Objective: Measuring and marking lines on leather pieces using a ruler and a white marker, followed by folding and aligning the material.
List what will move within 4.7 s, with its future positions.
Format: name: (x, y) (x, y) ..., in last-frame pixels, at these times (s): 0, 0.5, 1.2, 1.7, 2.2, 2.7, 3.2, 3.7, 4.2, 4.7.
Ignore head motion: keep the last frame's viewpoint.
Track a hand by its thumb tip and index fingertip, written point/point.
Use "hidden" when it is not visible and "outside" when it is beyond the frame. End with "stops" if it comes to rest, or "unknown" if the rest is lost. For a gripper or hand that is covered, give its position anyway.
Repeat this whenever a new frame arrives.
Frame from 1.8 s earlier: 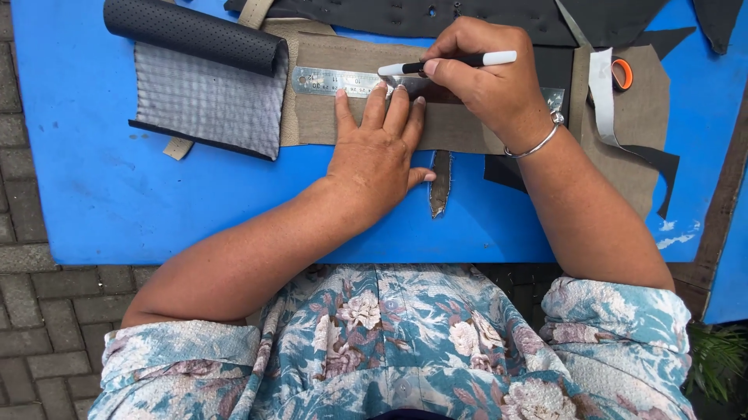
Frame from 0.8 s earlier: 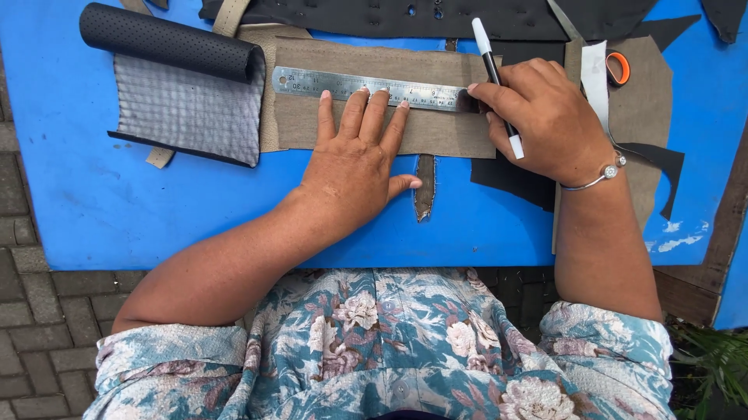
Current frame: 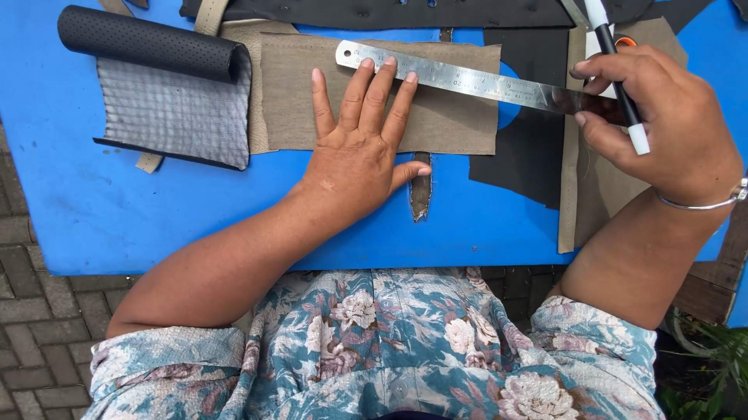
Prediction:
steel ruler: (479, 84) (488, 92) (499, 85) (499, 85) (499, 85) (499, 85) (493, 85) (419, 108) (400, 102) (399, 100)
black marker with white ends: (617, 72) (613, 61) (443, 70) (524, 64) (498, 74) (586, 57) (560, 73) (496, 96) (478, 93) (500, 83)
left hand: (434, 169)/(415, 77) (438, 179)/(419, 94) (441, 177)/(421, 91) (439, 177)/(421, 91) (439, 178)/(425, 94) (436, 177)/(424, 93) (437, 177)/(417, 91) (441, 188)/(423, 97) (433, 189)/(412, 105) (428, 190)/(408, 109)
right hand: (583, 117)/(585, 68) (582, 85)/(583, 44) (429, 71)/(415, 61) (510, 58)/(493, 52) (481, 72)/(468, 62) (569, 48)/(550, 53) (548, 108)/(540, 68) (479, 121)/(474, 99) (465, 114)/(458, 94) (477, 97)/(466, 49)

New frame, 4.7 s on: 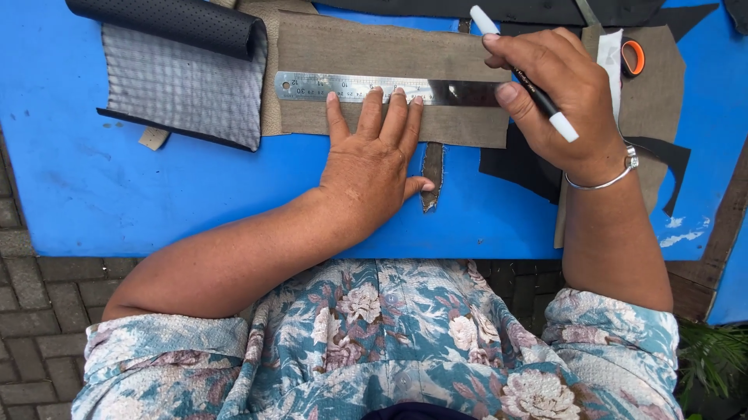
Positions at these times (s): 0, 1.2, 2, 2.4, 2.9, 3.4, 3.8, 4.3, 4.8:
steel ruler: (414, 91) (411, 96) (425, 97) (489, 99) (491, 87) (502, 102) (507, 99) stops
black marker with white ends: (524, 75) (458, 67) (509, 91) (579, 82) (584, 82) (588, 63) (505, 87) (500, 76) (583, 65)
left hand: (435, 184)/(420, 101) (428, 186)/(417, 103) (439, 185)/(435, 101) (451, 194)/(441, 105) (452, 179)/(440, 89) (447, 186)/(435, 102) (448, 188)/(432, 103) (448, 186)/(436, 105) (448, 183)/(439, 102)
right hand: (501, 88)/(492, 40) (433, 65)/(426, 63) (501, 108)/(485, 82) (564, 108)/(556, 74) (569, 106)/(560, 75) (562, 84)/(566, 49) (488, 91)/(481, 72) (480, 71)/(474, 68) (563, 54)/(556, 52)

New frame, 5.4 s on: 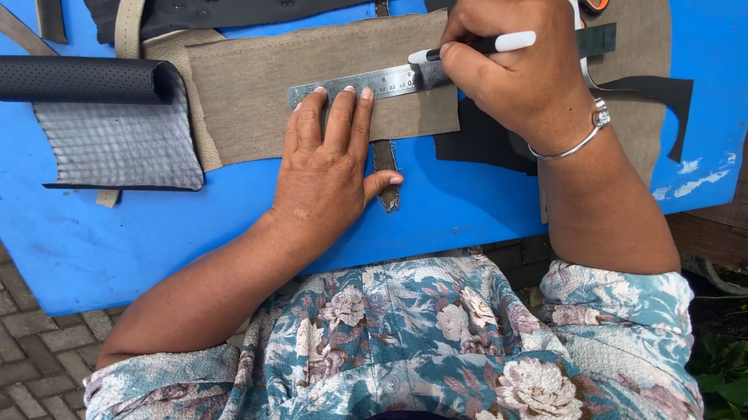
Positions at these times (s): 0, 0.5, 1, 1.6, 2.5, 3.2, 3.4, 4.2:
steel ruler: (451, 70) (451, 70) (422, 72) (353, 116) (338, 103) stops
black marker with white ends: (472, 48) (514, 31) (480, 31) (418, 84) (398, 69) (401, 79) (405, 82) (403, 91)
left hand: (403, 176)/(368, 93) (403, 176)/(368, 94) (394, 172)/(349, 94) (402, 193)/(364, 110) (396, 196)/(359, 109) (392, 192)/(354, 105) (386, 200)/(353, 113) (338, 141)/(348, 123)
right hand: (447, 40)/(454, 51) (499, 27)/(501, 46) (492, 70)/(466, 24) (422, 120)/(401, 91) (397, 93)/(380, 74) (405, 122)/(383, 79) (410, 124)/(386, 81) (417, 118)/(383, 95)

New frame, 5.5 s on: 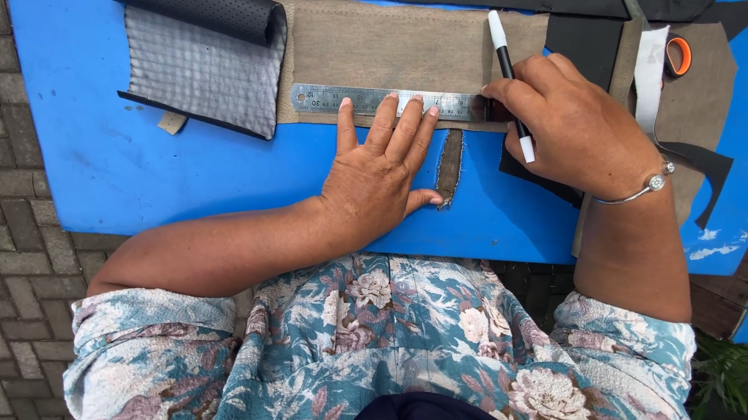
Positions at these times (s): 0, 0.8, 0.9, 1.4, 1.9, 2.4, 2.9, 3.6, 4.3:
steel ruler: (442, 106) (424, 109) (424, 109) (424, 109) (424, 109) (431, 105) (484, 102) (518, 125) (544, 117)
black marker with white ends: (512, 86) (427, 83) (388, 81) (367, 80) (480, 85) (511, 87) (581, 90) (587, 94) (571, 100)
left hand: (443, 201)/(437, 114) (442, 202)/(435, 114) (441, 201)/(433, 115) (440, 203)/(432, 120) (440, 202)/(432, 112) (440, 201)/(430, 113) (456, 216)/(453, 123) (481, 194)/(456, 115) (491, 194)/(476, 119)
right hand: (512, 127)/(490, 87) (403, 87)/(401, 69) (368, 84)/(362, 72) (348, 79)/(346, 78) (459, 79)/(457, 81) (508, 124)/(491, 89) (568, 126)/(558, 89) (567, 147)/(567, 93) (567, 130)/(559, 92)

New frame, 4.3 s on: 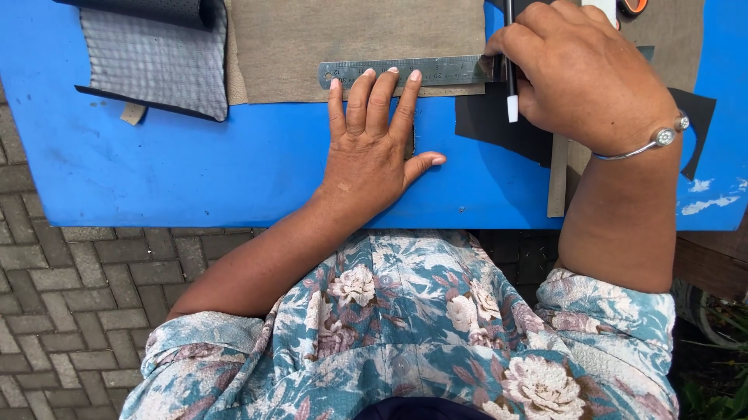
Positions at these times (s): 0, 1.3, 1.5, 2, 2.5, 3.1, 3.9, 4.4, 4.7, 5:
steel ruler: (485, 69) (480, 64) (480, 64) (480, 64) (480, 64) (407, 80) (390, 89) stops
black marker with white ends: (511, 49) (508, 33) (536, 25) (484, 37) (485, 40) (485, 42) (459, 53) (365, 64) (264, 77) (281, 71)
left hand: (448, 158)/(418, 79) (449, 158)/(418, 80) (448, 157)/(418, 77) (450, 157)/(419, 78) (447, 156)/(417, 81) (412, 168)/(368, 90) (387, 164)/(351, 95) stops
right hand: (514, 82)/(496, 41) (490, 24)/(486, 28) (515, 13)/(509, 24) (466, 29)/(460, 36) unknown

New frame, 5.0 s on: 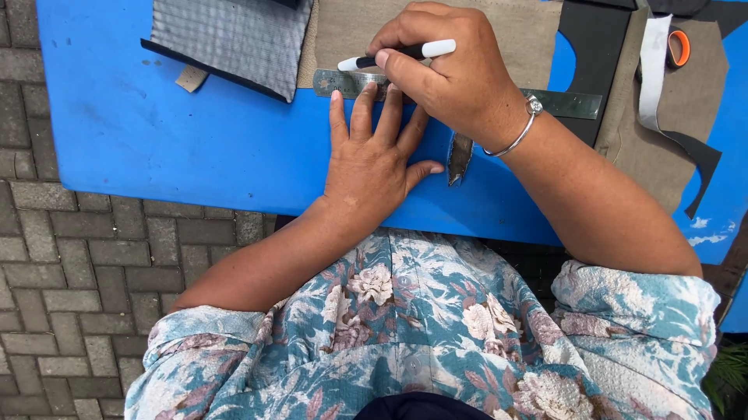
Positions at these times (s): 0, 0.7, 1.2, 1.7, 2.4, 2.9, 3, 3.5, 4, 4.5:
steel ruler: (458, 94) (458, 94) (457, 94) (459, 102) (484, 117) (491, 118) (491, 111) (514, 95) (523, 95) (526, 98)
black marker with white ends: (396, 56) (512, 77) (540, 80) (552, 94) (574, 102) (556, 99) (564, 97) (588, 80) stops
rectangular tan leather piece: (435, 45) (435, 45) (435, 45) (435, 45) (459, 61) (454, 65) (445, 52) (451, 46) stops
left hand: (448, 167)/(430, 97) (443, 167)/(429, 100) (444, 168)/(426, 99) (453, 173)/(438, 104) (464, 178)/(455, 107) (435, 95)/(419, 35) (431, 89)/(412, 27) (437, 95)/(413, 27) (492, 182)/(480, 107) (494, 183)/(480, 109)
right hand: (384, 53)/(374, 53) (499, 70)/(487, 70) (529, 111)/(525, 91) (538, 130)/(540, 100) (567, 123)/(561, 109) (552, 130)/(545, 106) (561, 126)/(552, 107) (584, 110)/(576, 92) (584, 105)/(578, 93) (588, 109)/(572, 81)

